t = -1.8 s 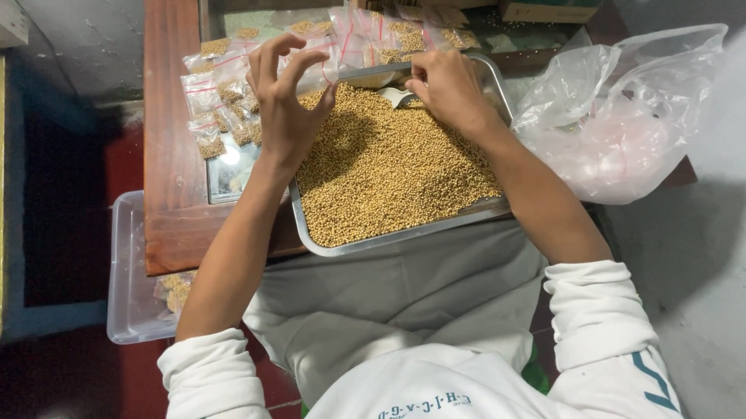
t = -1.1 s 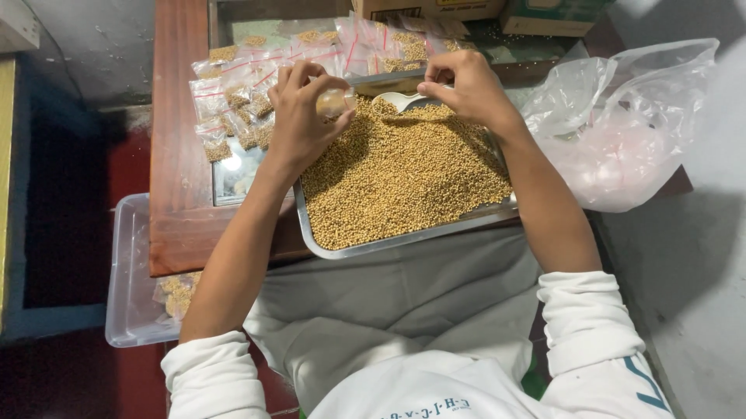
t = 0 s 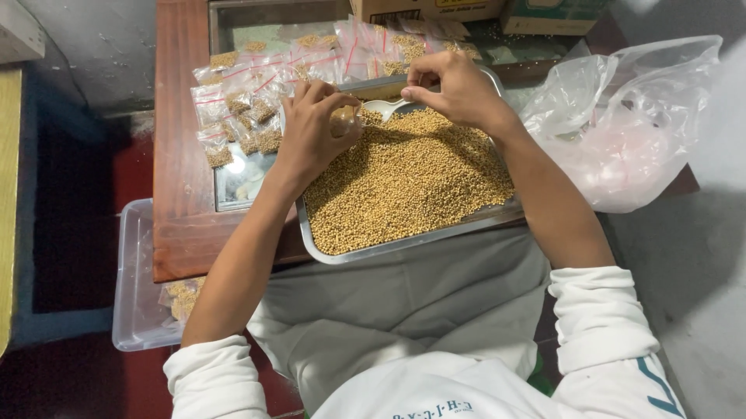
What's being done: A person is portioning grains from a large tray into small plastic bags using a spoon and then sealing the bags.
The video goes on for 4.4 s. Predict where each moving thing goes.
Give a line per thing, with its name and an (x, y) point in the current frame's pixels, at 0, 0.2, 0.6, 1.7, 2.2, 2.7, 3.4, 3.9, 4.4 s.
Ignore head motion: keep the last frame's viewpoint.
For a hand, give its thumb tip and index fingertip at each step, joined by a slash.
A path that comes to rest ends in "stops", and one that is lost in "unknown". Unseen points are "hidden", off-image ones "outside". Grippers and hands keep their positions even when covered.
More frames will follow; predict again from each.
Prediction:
white plastic spoon: (399, 105) (395, 103) (396, 96) (397, 88) (381, 147) (391, 145) stops
small clear zip bag: (344, 121) (344, 124) (347, 124) (325, 98) (333, 97) (366, 98) (390, 79) (389, 91) (380, 74)
left hand: (359, 129)/(355, 104) (362, 131)/(356, 106) (368, 137)/(362, 108) (343, 104)/(334, 82) (352, 105)/(345, 81) (372, 106)/(377, 80) (386, 84)/(378, 57) (387, 94)/(380, 67) (353, 76)/(351, 56)
right hand: (406, 90)/(414, 95) (404, 89)/(411, 90) (402, 80)/(412, 77) (415, 85)/(431, 77) (391, 152)/(395, 140) (374, 97)/(367, 67) (392, 82)/(392, 73) (389, 90)/(391, 87) (402, 66)/(404, 68)

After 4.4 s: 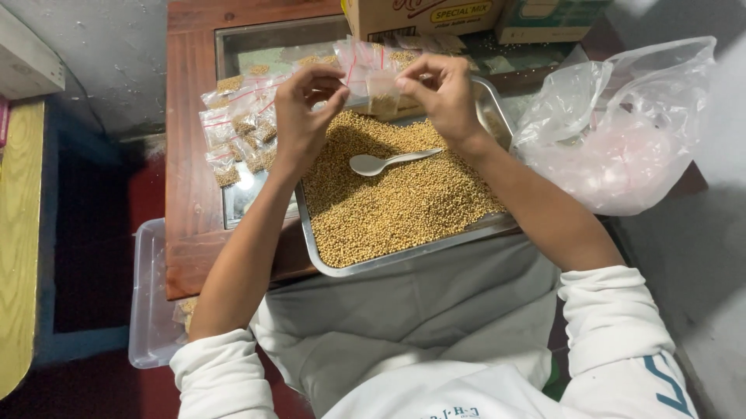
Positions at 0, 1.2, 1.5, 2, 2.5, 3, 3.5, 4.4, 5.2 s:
small clear zip bag: (375, 91) (352, 57) stops
small clear zip bag: hidden hidden hidden hidden hidden (595, 106) (629, 100) (380, 112) (375, 122)
left hand: (351, 94)/(347, 76) (293, 86)/(297, 81) (310, 99)/(308, 92) (310, 104)/(314, 95) (309, 105)/(313, 96) (309, 103)/(313, 94) (309, 104)/(311, 91) (389, 132)/(387, 104) (382, 127)/(379, 111)
right hand: (397, 83)/(398, 84) (423, 41)/(419, 43) (600, 103)/(609, 106) (575, 123)/(596, 131) (602, 119)/(610, 121) (619, 104)/(606, 93) (660, 94)/(660, 90) (387, 134)/(399, 134) (385, 125)/(385, 129)

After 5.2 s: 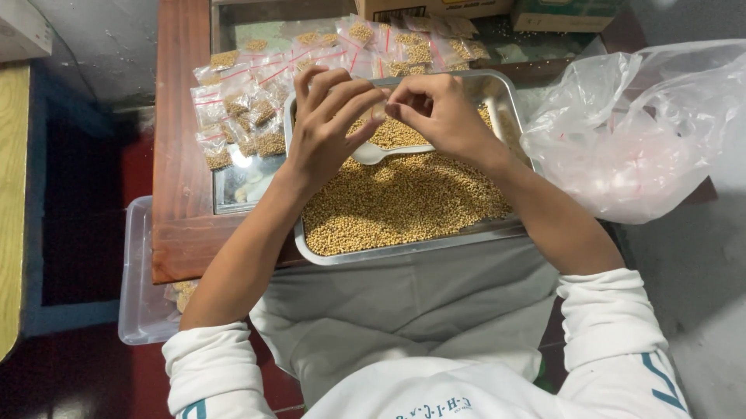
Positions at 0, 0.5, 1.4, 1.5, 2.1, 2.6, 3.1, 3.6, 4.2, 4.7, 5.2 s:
white plastic spoon: (392, 150) (394, 148) (431, 85) (432, 87) (420, 87) (417, 83) (419, 79) (418, 85) (427, 91) (426, 104) (441, 93)
small clear zip bag: (379, 105) (358, 92) (329, 75) (329, 75) (324, 84) (325, 87) (341, 107) (352, 111) (360, 122) (377, 141) (368, 115)
left hand: (387, 111)/(384, 94) (376, 92)/(368, 71) (351, 73)/(337, 52) (352, 72)/(337, 52) (349, 89)/(342, 56) (343, 99)/(339, 59) (354, 116)/(349, 70) (364, 122)/(359, 71) (380, 137)/(372, 79) (390, 154)/(391, 100) (382, 133)/(378, 80)
right hand: (390, 109)/(389, 113) (419, 147)/(426, 144) (435, 71)/(445, 69) (441, 74)/(445, 72) (429, 78)/(435, 79) (430, 68)/(442, 69) (434, 63)/(447, 64) (427, 72)/(443, 71) (427, 80)/(433, 72) (425, 101)/(422, 89) (450, 77)/(458, 73)

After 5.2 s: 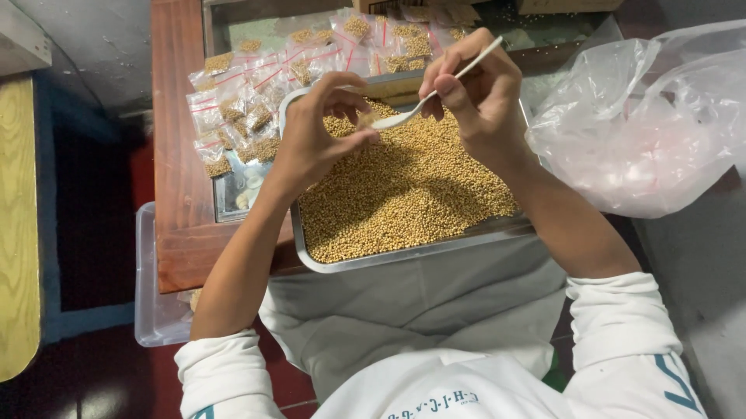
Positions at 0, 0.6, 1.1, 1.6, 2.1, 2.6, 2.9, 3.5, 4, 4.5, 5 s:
white plastic spoon: (429, 97) (382, 150) (374, 171) stops
small clear zip bag: (359, 120) (314, 83) (344, 111) (371, 128) (375, 123) (374, 124) (373, 117) (406, 45) (397, 47) (397, 39) (397, 39)
left hand: (374, 137)/(366, 84) (332, 99)/(306, 51) (360, 121)/(347, 73) (379, 147)/(375, 94) (363, 124)/(353, 99) (373, 130)/(361, 105) (363, 117)/(349, 91) (290, 74)/(283, 56) (285, 78)/(278, 61) (286, 81)/(283, 73) (279, 85)/(278, 76)
right hand: (436, 81)/(446, 75) (406, 164)/(402, 152) (421, 165)/(400, 146) (378, 140)/(378, 103) (371, 134)/(375, 118) (378, 128)/(383, 124) (390, 107)/(396, 111) (424, 23)/(415, 29) (418, 23)/(414, 44) (628, 33)/(637, 37) (587, 117)/(614, 112)

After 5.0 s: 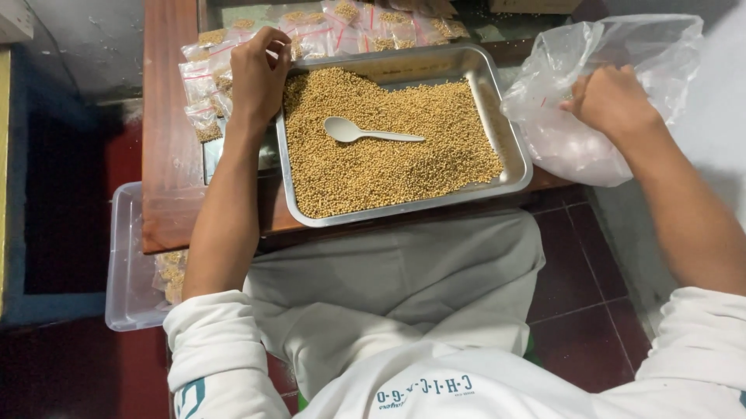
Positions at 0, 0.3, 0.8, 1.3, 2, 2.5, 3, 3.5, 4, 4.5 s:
white plastic spoon: (368, 134) (368, 134) (368, 134) (368, 134) (368, 134) (368, 134) (380, 128) (409, 74) (424, 62) (425, 73)
small clear zip bag: hidden hidden (601, 72) (512, 25) (355, 51) (366, 62) (344, 51) (313, 34) (314, 29) (320, 37)
left hand: (289, 52)/(289, 42) (289, 53)/(290, 43) (289, 48)/(290, 36) (290, 34)/(291, 16) (366, 64)/(361, 30) (375, 74)/(376, 53) (357, 53)/(354, 29) (335, 35)/(323, 10) (330, 30)/(320, 7) (337, 40)/(328, 14)
right hand: (563, 100)/(586, 97) (576, 108)/(572, 102) (606, 72)/(621, 72) outside (368, 58)/(368, 50) (375, 61)/(370, 55) (405, 134)/(407, 128) (405, 82)/(407, 79) (430, 49)/(445, 70) (429, 60)/(441, 67)

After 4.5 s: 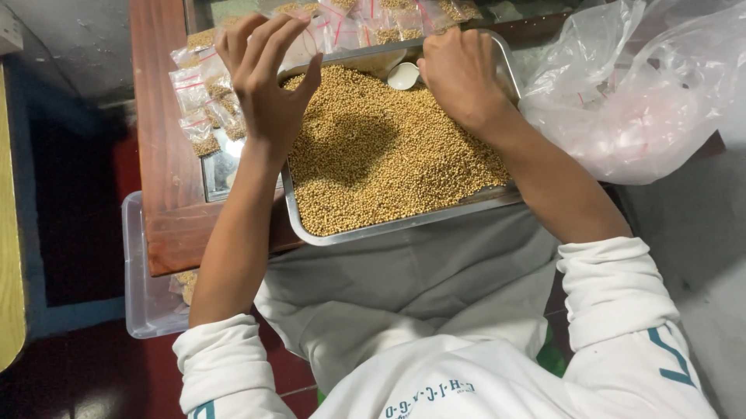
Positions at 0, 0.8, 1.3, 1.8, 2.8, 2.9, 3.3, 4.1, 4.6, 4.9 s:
white plastic spoon: (424, 70) (410, 71) (406, 68) (404, 67) (411, 79) (412, 79) (392, 103) (394, 116) (392, 143) (393, 143)
small clear zip bag: (302, 47) (312, 59) (314, 70) (327, 86) (356, 105) (359, 105) (364, 111) (312, 58) (333, 72) (353, 90)
left hand: (322, 46)/(308, 21) (335, 63)/(327, 32) (331, 73)/(329, 41) (342, 91)/(339, 50) (367, 110)/(363, 61) (368, 114)/(366, 64) (373, 124)/(372, 77) (337, 75)/(300, 15) (349, 91)/(322, 20) (362, 108)/(349, 47)
right hand: (429, 54)/(442, 61) (412, 57)/(423, 70) (409, 57)/(423, 69) (406, 58)/(431, 74) (417, 62)/(438, 69) (419, 63)/(443, 70) (378, 75)/(405, 59) (413, 113)/(436, 106) (403, 145)/(413, 122) (377, 96)/(371, 60)

